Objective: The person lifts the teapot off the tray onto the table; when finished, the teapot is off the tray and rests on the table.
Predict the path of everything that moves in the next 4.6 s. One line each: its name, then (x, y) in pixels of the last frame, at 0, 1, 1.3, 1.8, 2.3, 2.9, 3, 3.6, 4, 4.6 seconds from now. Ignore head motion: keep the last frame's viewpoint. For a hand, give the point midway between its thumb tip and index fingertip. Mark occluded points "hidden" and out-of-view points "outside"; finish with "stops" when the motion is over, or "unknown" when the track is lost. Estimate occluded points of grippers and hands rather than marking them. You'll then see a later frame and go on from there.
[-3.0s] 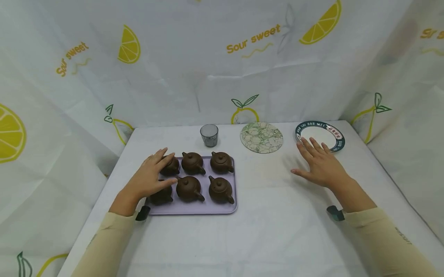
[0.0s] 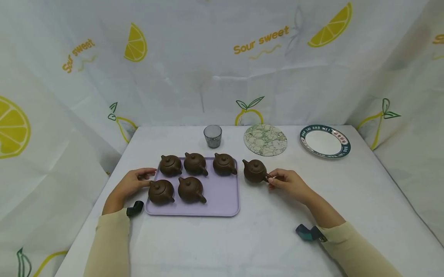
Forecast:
brown clay teapot: (223, 165) (223, 165) (223, 165) (223, 165) (223, 164) (223, 166) (221, 168) (225, 163) (238, 159) (272, 154)
right hand: (273, 181) (276, 177) (268, 172) (240, 173) (237, 170) (238, 172) (238, 172) (243, 170) (259, 167) (294, 161)

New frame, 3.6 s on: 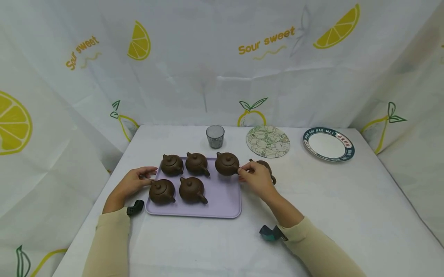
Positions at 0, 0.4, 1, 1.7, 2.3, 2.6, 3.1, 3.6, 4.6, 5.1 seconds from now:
brown clay teapot: (227, 164) (241, 161) (275, 156) (294, 166) (289, 172) stops
right hand: (245, 171) (262, 169) (298, 164) (315, 175) (310, 179) (308, 180) (299, 173) (251, 181) (205, 201) (208, 199)

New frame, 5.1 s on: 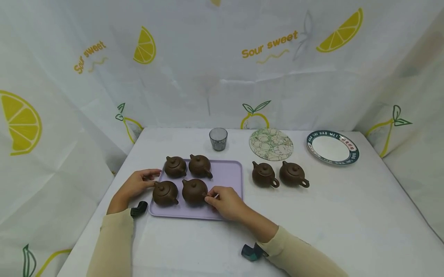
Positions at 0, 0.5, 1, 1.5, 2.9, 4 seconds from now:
brown clay teapot: (195, 192) (211, 180) (243, 164) (272, 159) (321, 171) (322, 173)
right hand: (211, 201) (229, 191) (261, 177) (292, 170) (341, 182) (344, 180)

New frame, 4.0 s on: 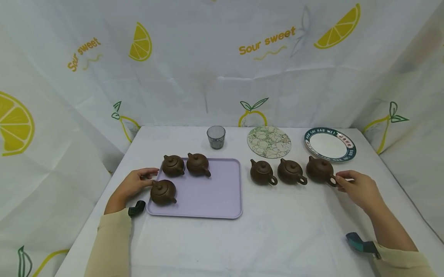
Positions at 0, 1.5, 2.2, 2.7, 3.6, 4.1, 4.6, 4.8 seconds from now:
brown clay teapot: (198, 165) (198, 165) (197, 164) (200, 165) (225, 178) (245, 187) (257, 196) (259, 198)
right hand: (342, 177) (218, 170) (209, 174) (214, 176) (245, 191) (267, 202) (280, 210) (281, 212)

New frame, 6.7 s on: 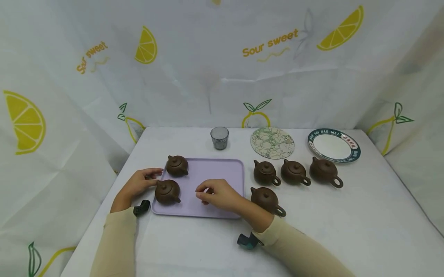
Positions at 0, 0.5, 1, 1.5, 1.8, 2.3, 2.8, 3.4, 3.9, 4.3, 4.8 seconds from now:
brown clay teapot: (167, 192) (167, 192) (166, 192) (167, 192) (167, 192) (174, 192) (191, 184) (219, 179) (252, 175) (277, 179) (294, 191)
right hand: (201, 196) (183, 197) (176, 201) (175, 204) (178, 203) (188, 201) (206, 194) (237, 191) (273, 188) (299, 192) (317, 204)

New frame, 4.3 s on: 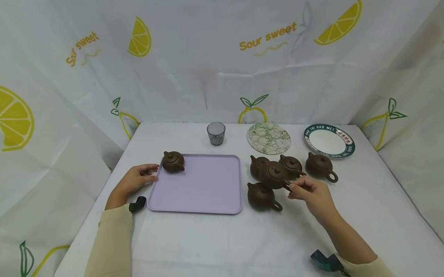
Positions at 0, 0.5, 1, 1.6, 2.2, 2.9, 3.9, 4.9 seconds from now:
brown clay teapot: (273, 175) (290, 186) (294, 195) stops
right hand: (295, 187) (313, 199) (316, 206) (317, 209) (313, 193) (209, 177) (185, 170) (187, 167)

